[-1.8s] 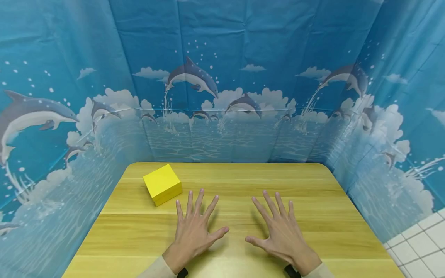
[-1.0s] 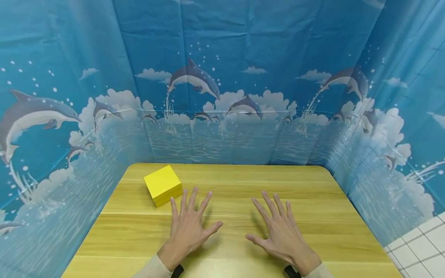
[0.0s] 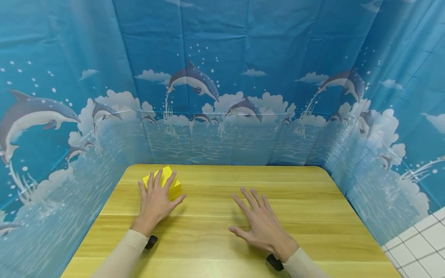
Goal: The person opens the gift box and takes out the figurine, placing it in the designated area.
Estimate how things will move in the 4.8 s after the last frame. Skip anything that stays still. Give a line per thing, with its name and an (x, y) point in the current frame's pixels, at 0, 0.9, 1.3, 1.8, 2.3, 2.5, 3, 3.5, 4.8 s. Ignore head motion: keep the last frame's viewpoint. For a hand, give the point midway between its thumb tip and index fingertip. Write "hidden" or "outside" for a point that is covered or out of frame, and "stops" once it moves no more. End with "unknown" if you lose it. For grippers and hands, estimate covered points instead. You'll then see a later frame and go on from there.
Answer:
yellow gift box lid: (163, 180) (164, 181) (165, 182) (166, 183) (170, 185) (172, 187) (179, 191) (190, 195) (217, 208)
yellow gift box base: (173, 194) (173, 193) (174, 193) (175, 195) (178, 198) (179, 200) (186, 206) (194, 209) (220, 228)
left hand: (189, 182) (180, 182) (179, 182) (180, 184) (184, 187) (186, 189) (194, 195) (204, 200) (229, 214)
right hand: (238, 210) (226, 211) (221, 211) (214, 209) (207, 206) (206, 204) (203, 201) (206, 204) (233, 220)

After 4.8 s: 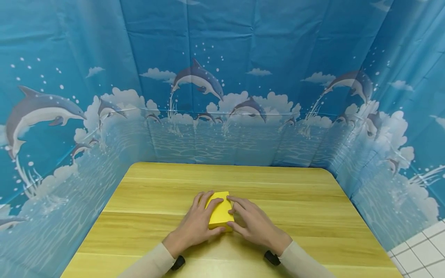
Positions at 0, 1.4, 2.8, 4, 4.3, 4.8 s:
yellow gift box lid: (220, 208) (236, 213) (232, 212) stops
yellow gift box base: (222, 228) (236, 236) (234, 235) (235, 232) stops
left hand: (231, 214) (245, 218) (229, 212) stops
right hand: (235, 220) (252, 226) (247, 215) stops

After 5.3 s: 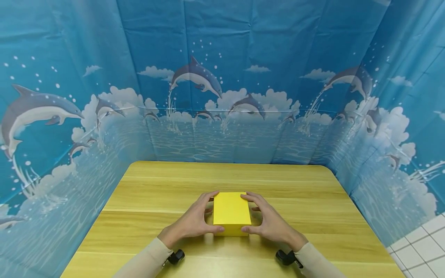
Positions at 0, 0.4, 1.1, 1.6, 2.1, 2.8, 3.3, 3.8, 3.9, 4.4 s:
yellow gift box lid: (232, 208) (232, 207) (233, 204) (232, 203) (228, 201) (223, 194) (216, 187) (210, 183) (209, 183) (206, 182)
left hand: (228, 209) (229, 208) (231, 202) (230, 197) (223, 189) (217, 186) (211, 180) (205, 177) (204, 177) (201, 180)
right hand: (247, 210) (248, 210) (249, 206) (249, 200) (248, 194) (244, 189) (237, 184) (232, 180) (231, 180) (229, 184)

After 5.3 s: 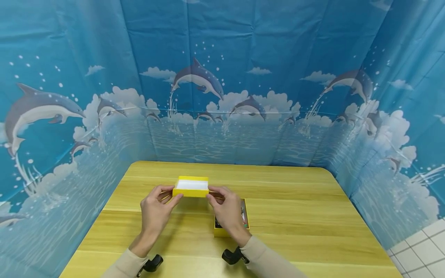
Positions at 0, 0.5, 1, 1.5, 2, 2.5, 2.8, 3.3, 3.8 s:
yellow gift box lid: (191, 186) (182, 193) (180, 198) stops
left hand: (186, 193) (176, 199) (174, 204) (176, 209) (178, 203) (191, 199) (199, 199) (219, 203) (232, 209)
right hand: (213, 192) (205, 199) (201, 205) (195, 212) (196, 211) (203, 205) (211, 200) (225, 197) (233, 204)

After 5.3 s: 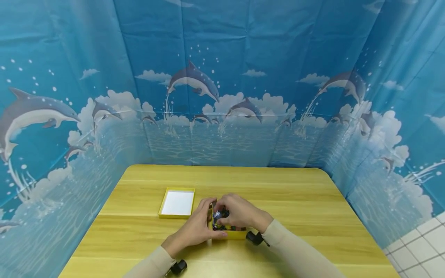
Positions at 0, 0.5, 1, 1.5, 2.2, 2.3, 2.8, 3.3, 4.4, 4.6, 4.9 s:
small blue and white figurine: (219, 215) (219, 216) (219, 215) (218, 211) (220, 207) (221, 207) (225, 203) (228, 200) (243, 196) (245, 195) (248, 194)
right hand: (221, 218) (222, 218) (222, 216) (224, 213) (228, 207) (229, 207) (233, 205) (232, 201) (248, 193) (250, 193) (252, 192)

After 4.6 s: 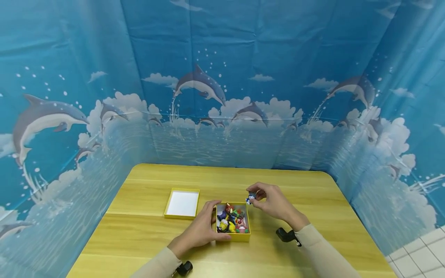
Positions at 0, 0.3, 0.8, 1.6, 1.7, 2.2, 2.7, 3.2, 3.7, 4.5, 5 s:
right hand: (255, 196) (257, 196) (259, 198) (259, 200) (259, 200) (258, 200) (259, 197) (257, 197) (251, 203) (242, 214) (239, 219)

